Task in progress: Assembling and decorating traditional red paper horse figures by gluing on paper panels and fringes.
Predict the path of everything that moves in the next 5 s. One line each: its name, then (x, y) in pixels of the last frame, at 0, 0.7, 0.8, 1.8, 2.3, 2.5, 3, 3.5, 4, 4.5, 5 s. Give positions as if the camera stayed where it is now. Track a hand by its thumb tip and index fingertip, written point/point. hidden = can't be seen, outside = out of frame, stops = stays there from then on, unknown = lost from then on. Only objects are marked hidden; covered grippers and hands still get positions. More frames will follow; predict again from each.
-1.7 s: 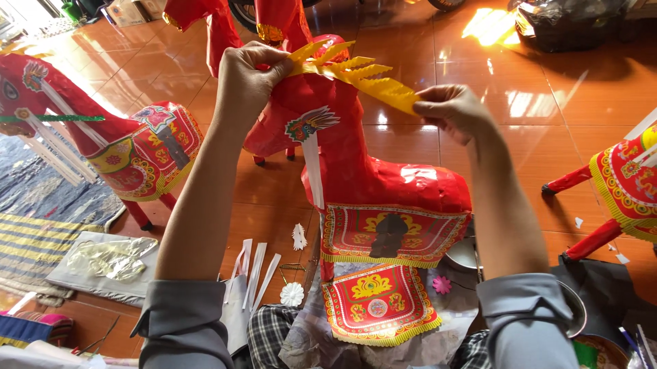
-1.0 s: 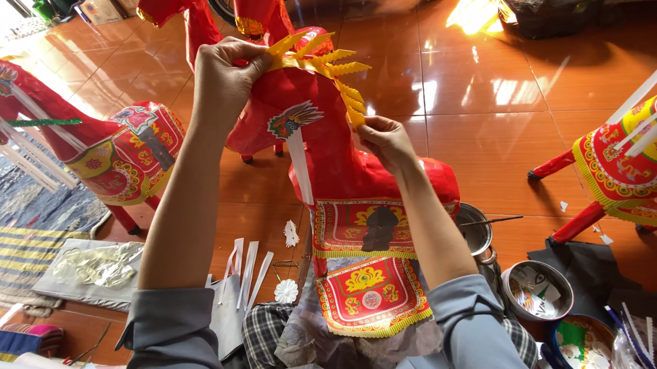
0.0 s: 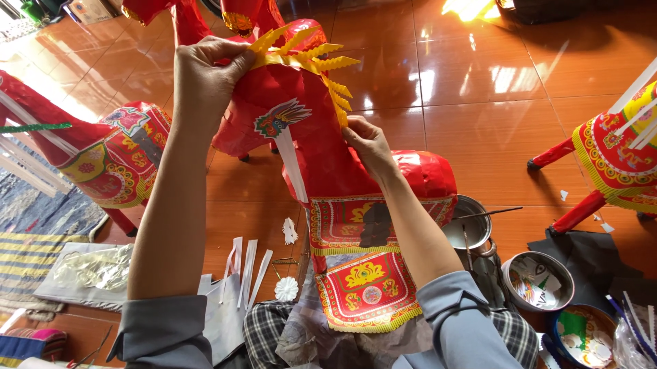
yellow paper fringe mane: (314, 64) (310, 63) (309, 64) (315, 58) (320, 58) (320, 57) (321, 58) (326, 55) (334, 49) (364, 112) (364, 112)
left hand: (256, 53)/(254, 47) (257, 51)/(256, 45) (256, 51)/(256, 46) (256, 50)/(256, 46) (256, 52)/(254, 51) (256, 52)/(255, 50) (253, 53)/(252, 51) (240, 47)/(241, 52) (256, 55)/(263, 46) (186, 122)/(193, 102) (328, 267)/(327, 236)
right hand: (344, 129)/(338, 123) (340, 111)/(341, 87) (340, 112)/(342, 89) (353, 123)/(353, 107) (356, 104)/(355, 90) (338, 93)/(346, 65) (339, 109)/(344, 87) (351, 138)/(358, 116) (388, 219)/(381, 210) (379, 271)/(374, 263) (288, 253)/(287, 249)

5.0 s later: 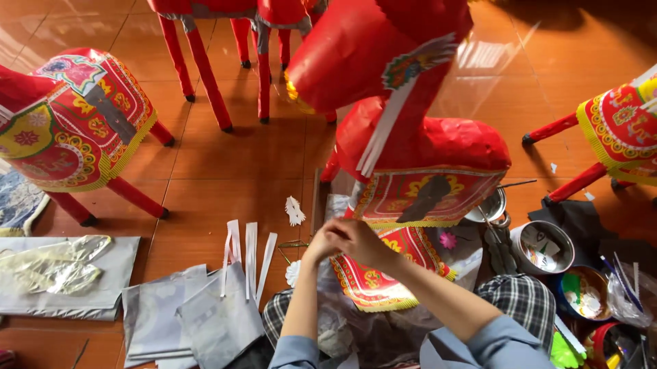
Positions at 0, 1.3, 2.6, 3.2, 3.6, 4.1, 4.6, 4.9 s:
red paper horse figure: (411, 144) (388, 162) (400, 168) (420, 156) (412, 161) (407, 167) (399, 168) (396, 168)
thin dark glue brush: (489, 225) hidden (463, 215) (569, 155) (577, 133) (563, 191) (483, 208) (462, 215)
left hand: (351, 244)/(347, 212) (331, 257)/(323, 242) (327, 258)/(319, 245) (350, 251)/(339, 237) (346, 246)/(334, 241) (344, 248)/(333, 241) (333, 268)/(316, 251) (324, 267)/(314, 254)
right hand: (329, 233)/(326, 229) (415, 204)/(422, 189) (462, 239)/(463, 228) (542, 200)/(533, 192) (546, 190)/(536, 177) (536, 177)/(543, 178) (485, 221)/(484, 221) (459, 241)/(459, 234)

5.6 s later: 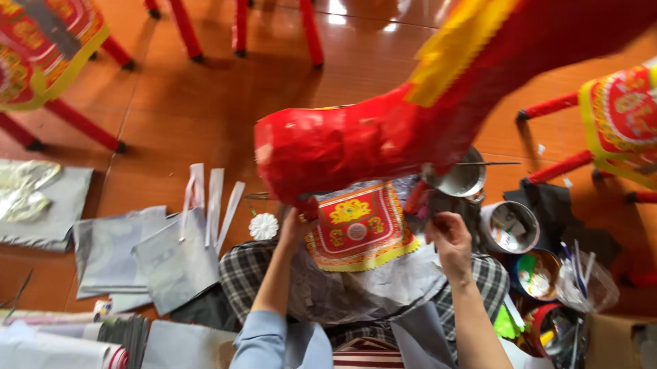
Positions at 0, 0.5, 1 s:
thin dark glue brush: (429, 200) (293, 204) (367, 206)
right hand: (428, 225)/(433, 216) (314, 225)/(312, 222) (381, 220)/(375, 218)

